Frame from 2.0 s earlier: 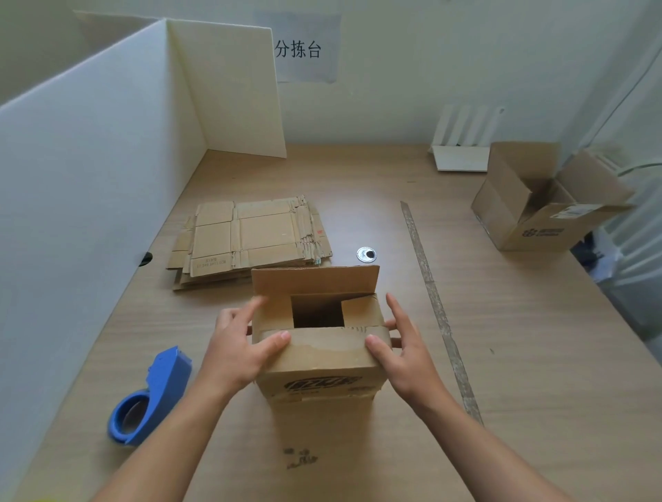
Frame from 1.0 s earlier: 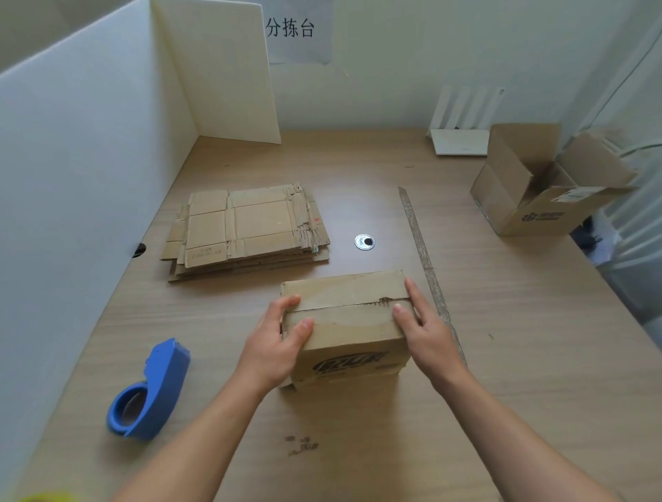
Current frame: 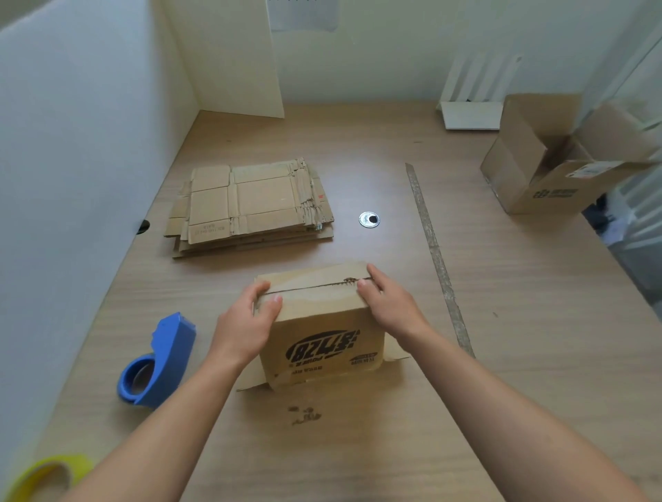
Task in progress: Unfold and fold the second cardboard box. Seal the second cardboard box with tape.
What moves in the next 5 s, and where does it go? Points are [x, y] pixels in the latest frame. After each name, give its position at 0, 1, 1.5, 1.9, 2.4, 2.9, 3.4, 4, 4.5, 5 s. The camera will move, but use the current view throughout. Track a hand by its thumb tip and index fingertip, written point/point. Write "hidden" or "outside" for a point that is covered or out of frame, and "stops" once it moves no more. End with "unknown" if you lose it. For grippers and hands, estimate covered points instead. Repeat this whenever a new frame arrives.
small brown cardboard box: [319, 326] [310, 329] [295, 328] [287, 326] [278, 324] [274, 332] [273, 337] [289, 340] stops
blue tape dispenser: [158, 362] [158, 362] [158, 362] [99, 378] [137, 368] [162, 352] [187, 310] [249, 314] [259, 313] [262, 315]
left hand: [275, 293]/[268, 279] [272, 320]/[264, 300] [217, 328]/[202, 306] [161, 358]/[129, 330] [154, 384]/[137, 344] [166, 368]/[157, 326] [183, 338]/[178, 289] [233, 340]/[259, 315] [252, 332]/[271, 299] [253, 336]/[273, 307]
right hand: [362, 279]/[361, 266] [304, 324]/[308, 290] [291, 316]/[292, 286] [284, 315]/[287, 288] [273, 315]/[278, 288] [268, 323]/[271, 294] [281, 319]/[277, 290] [298, 302]/[294, 261] [304, 297]/[304, 304] [344, 296]/[346, 302]

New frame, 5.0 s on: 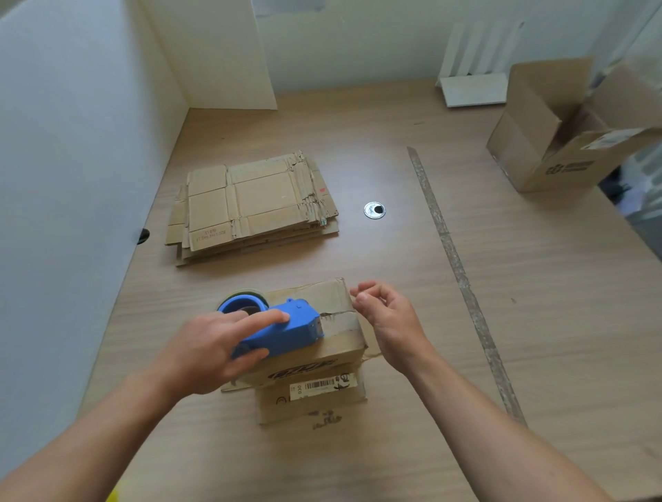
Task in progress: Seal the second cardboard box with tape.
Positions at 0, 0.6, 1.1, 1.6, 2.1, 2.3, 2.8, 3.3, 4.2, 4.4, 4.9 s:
small brown cardboard box: [305, 347] [305, 347] [305, 347] [307, 344] [304, 346] [301, 345] [287, 343] [278, 343] [276, 343] [286, 343] [282, 345]
blue tape dispenser: [273, 326] [277, 325] [277, 324] [275, 325] [270, 327] [245, 333] [137, 351] [117, 354] [164, 365] [186, 368] [164, 382]
left hand: [266, 350]/[284, 317] [270, 350]/[288, 313] [271, 350]/[289, 313] [272, 350]/[289, 314] [262, 340]/[287, 300] [241, 338]/[267, 299] [148, 348]/[179, 308] [130, 349]/[161, 317] [170, 361]/[193, 331] [188, 364]/[213, 336] [162, 377]/[189, 344]
right hand: [357, 296]/[359, 304] [389, 293]/[397, 301] [373, 302]/[378, 308] [363, 309]/[369, 303] [337, 294]/[349, 308] [338, 293]/[341, 295] [341, 295]/[336, 300] [345, 296]/[340, 310] [335, 293]/[341, 272] [275, 329]/[280, 297] [277, 332]/[281, 296]

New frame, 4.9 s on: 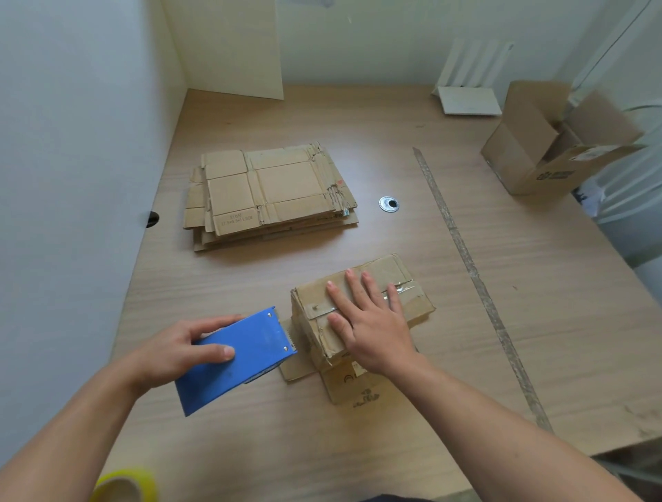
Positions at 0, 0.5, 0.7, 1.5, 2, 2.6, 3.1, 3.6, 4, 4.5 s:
small brown cardboard box: [352, 321] [350, 320] [352, 319] [356, 321] [347, 307] [321, 304] stops
blue tape dispenser: [235, 359] [247, 356] [258, 352] [278, 371] [241, 343] [248, 321] [260, 326] [273, 333] [245, 357] [243, 375]
left hand: [233, 354]/[249, 324] [250, 348]/[262, 324] [266, 340]/[276, 321] [287, 348]/[284, 334] [242, 341]/[237, 301] [243, 343]/[244, 292] [255, 355]/[270, 318] [264, 363]/[277, 314] [231, 374]/[253, 313] [246, 371]/[263, 331]
right hand: [332, 312]/[331, 278] [331, 312]/[331, 279] [330, 312]/[331, 278] [330, 313]/[327, 280] [324, 335]/[321, 291] [336, 327]/[327, 289] [320, 304]/[305, 259] [318, 303]/[324, 308] [391, 291]/[402, 302] [381, 309]/[392, 321]

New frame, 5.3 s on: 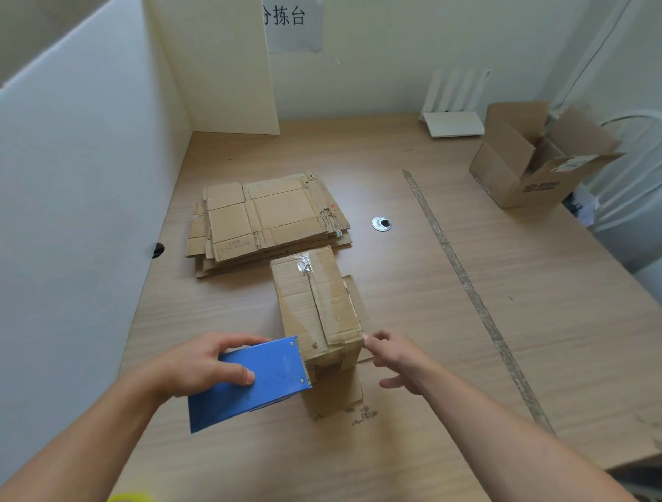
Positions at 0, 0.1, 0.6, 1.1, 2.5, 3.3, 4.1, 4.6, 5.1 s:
small brown cardboard box: [319, 321] [319, 321] [319, 321] [319, 321] [318, 321] [321, 317] [326, 318] [337, 334] [348, 331]
blue tape dispenser: [249, 382] [247, 382] [249, 381] [251, 381] [198, 395] [248, 369] [264, 377] [239, 343] [245, 338]
left hand: [254, 378]/[273, 345] [254, 378]/[272, 345] [257, 378]/[274, 345] [258, 378]/[276, 345] [206, 393]/[230, 352] [257, 350]/[263, 317] [271, 355]/[265, 324] [239, 323]/[229, 296] [245, 323]/[233, 293]
right hand: [359, 333]/[363, 343] [361, 334]/[368, 345] [360, 344]/[365, 346] [345, 346]/[338, 302] [328, 350]/[316, 330] [323, 345]/[314, 327] [326, 343]/[351, 291] [386, 349]/[372, 304] [319, 341]/[324, 290]

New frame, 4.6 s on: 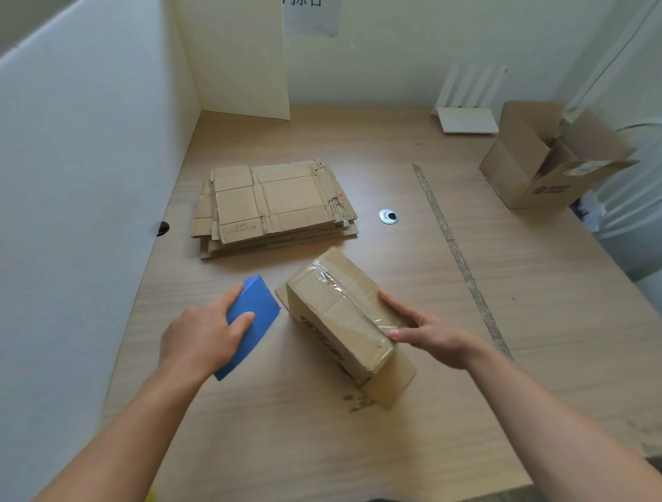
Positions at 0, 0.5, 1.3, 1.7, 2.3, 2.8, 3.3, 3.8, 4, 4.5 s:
small brown cardboard box: [341, 322] [358, 319] [401, 301] [388, 318] [450, 310] stops
blue tape dispenser: [244, 325] [250, 320] [282, 335] [311, 333] [335, 334] [346, 338] [367, 357] [330, 387] [330, 385] [316, 382]
left hand: [244, 305]/[235, 278] [251, 306]/[241, 275] [289, 328]/[265, 292] [310, 341]/[293, 297] [336, 361]/[344, 322] [347, 368]/[354, 322] [357, 382]/[367, 321] [332, 386]/[336, 330] [333, 376]/[339, 330] [322, 375]/[330, 342]
right hand: [389, 339]/[378, 294] [323, 328]/[330, 278] [351, 334]/[352, 300] [401, 330]/[368, 315] [379, 296]/[362, 263] [379, 301]/[370, 304] [396, 300]/[398, 310] [437, 301]/[446, 313] [426, 305]/[436, 315] [391, 318]/[399, 332]

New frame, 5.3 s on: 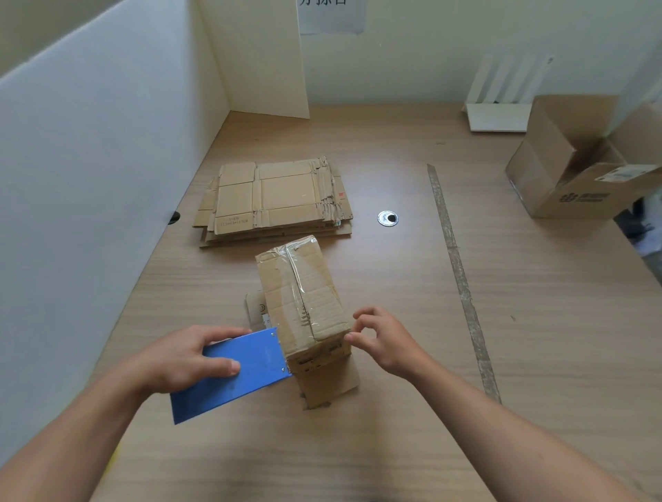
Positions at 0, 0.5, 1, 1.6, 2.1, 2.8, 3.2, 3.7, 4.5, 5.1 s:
small brown cardboard box: [304, 313] [304, 313] [304, 313] [290, 308] [272, 307] [263, 309] [260, 310] [274, 312] [282, 311] [285, 304]
blue tape dispenser: [230, 373] [233, 369] [228, 369] [233, 369] [219, 378] [183, 385] [232, 364] [248, 359] [191, 361] [187, 360]
left hand: [238, 368]/[253, 339] [242, 363]/[257, 338] [237, 364]/[254, 338] [242, 366]/[257, 333] [223, 380]/[239, 334] [194, 380]/[212, 350] [242, 352]/[251, 322] [252, 335]/[253, 329] [198, 381]/[188, 337] [241, 349]/[226, 328]
right hand: [344, 338]/[354, 341] [344, 329]/[354, 317] [345, 329]/[354, 325] [304, 340]/[288, 304] [305, 340]/[294, 311] [303, 338]/[292, 304] [300, 333]/[289, 301] [303, 317]/[289, 296] [339, 315]/[354, 293] [340, 319]/[353, 310]

